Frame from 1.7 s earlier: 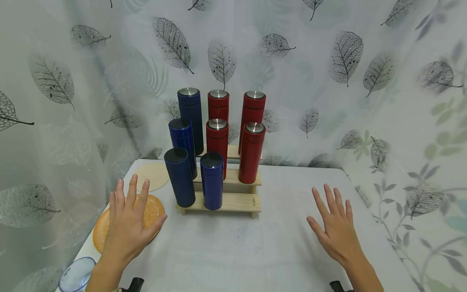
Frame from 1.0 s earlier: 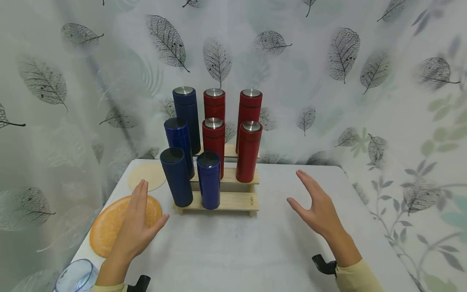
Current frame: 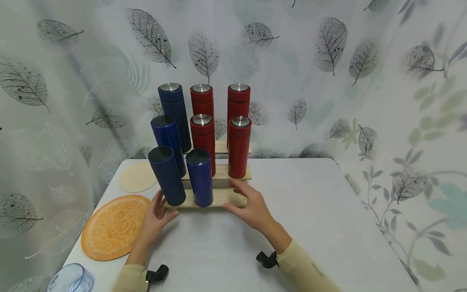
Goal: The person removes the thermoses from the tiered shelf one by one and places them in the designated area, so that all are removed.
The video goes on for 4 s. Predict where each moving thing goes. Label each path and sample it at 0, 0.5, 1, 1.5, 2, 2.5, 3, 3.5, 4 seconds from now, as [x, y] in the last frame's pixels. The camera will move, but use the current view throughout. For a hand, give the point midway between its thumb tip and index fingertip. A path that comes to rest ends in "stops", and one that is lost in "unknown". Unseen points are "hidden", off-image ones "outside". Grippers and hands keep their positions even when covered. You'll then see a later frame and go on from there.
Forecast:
glossy blue thermos: [201, 178] [201, 178] [201, 178] [200, 177] [201, 177] [207, 177] [216, 175] [223, 177] [242, 174]
right hand: [228, 193] [214, 193] [207, 191] [205, 189] [205, 189] [209, 190] [218, 189] [228, 190] [243, 187]

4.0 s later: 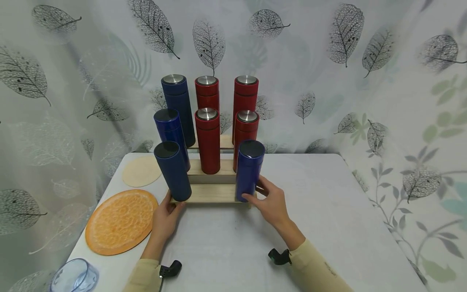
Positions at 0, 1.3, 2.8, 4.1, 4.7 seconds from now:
glossy blue thermos: [248, 171] [277, 156] [273, 150] stops
right hand: [249, 185] [276, 170] [274, 160] [273, 162] [274, 167]

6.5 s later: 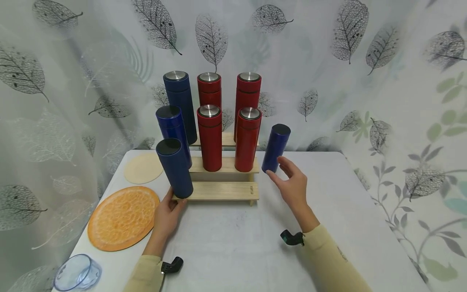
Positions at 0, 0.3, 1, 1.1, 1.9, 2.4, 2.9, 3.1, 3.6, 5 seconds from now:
right hand: [275, 164] [269, 165] [248, 171] [245, 171] [216, 174] [208, 173] [199, 174] [196, 174] [190, 175] [184, 175]

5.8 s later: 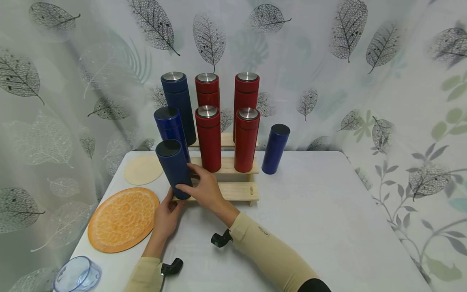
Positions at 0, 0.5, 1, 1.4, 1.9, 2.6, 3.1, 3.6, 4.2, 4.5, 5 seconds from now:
matte navy thermos: [174, 169] [175, 169] [178, 170] [186, 169] [194, 171] [204, 175] [216, 172] [228, 167] [245, 166] [254, 165] [277, 161]
right hand: [183, 175] [183, 175] [186, 175] [193, 175] [200, 178] [211, 181] [221, 178] [233, 175] [249, 173] [259, 172] [280, 169]

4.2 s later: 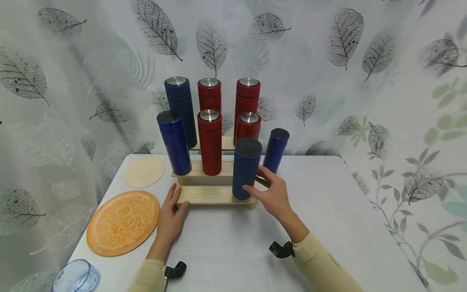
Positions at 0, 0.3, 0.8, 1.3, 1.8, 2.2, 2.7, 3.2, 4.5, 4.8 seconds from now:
matte navy thermos: [246, 169] [254, 168] [277, 161] [283, 161] [294, 157] [299, 153] [301, 153] [300, 154] [296, 152] [296, 152]
right hand: [250, 176] [259, 175] [280, 172] [292, 170] [301, 165] [305, 159] [305, 159] [304, 158] stops

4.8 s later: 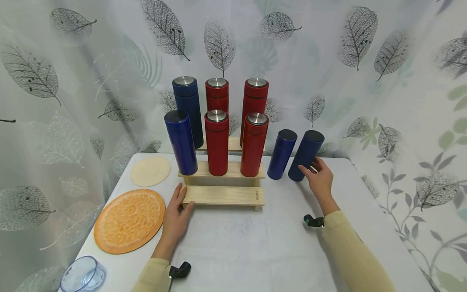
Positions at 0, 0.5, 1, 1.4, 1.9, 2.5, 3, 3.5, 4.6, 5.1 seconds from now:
right hand: [308, 160] [308, 160] [309, 161] [314, 163] [316, 161] [308, 159] [298, 158] [287, 154] [267, 150] [261, 148]

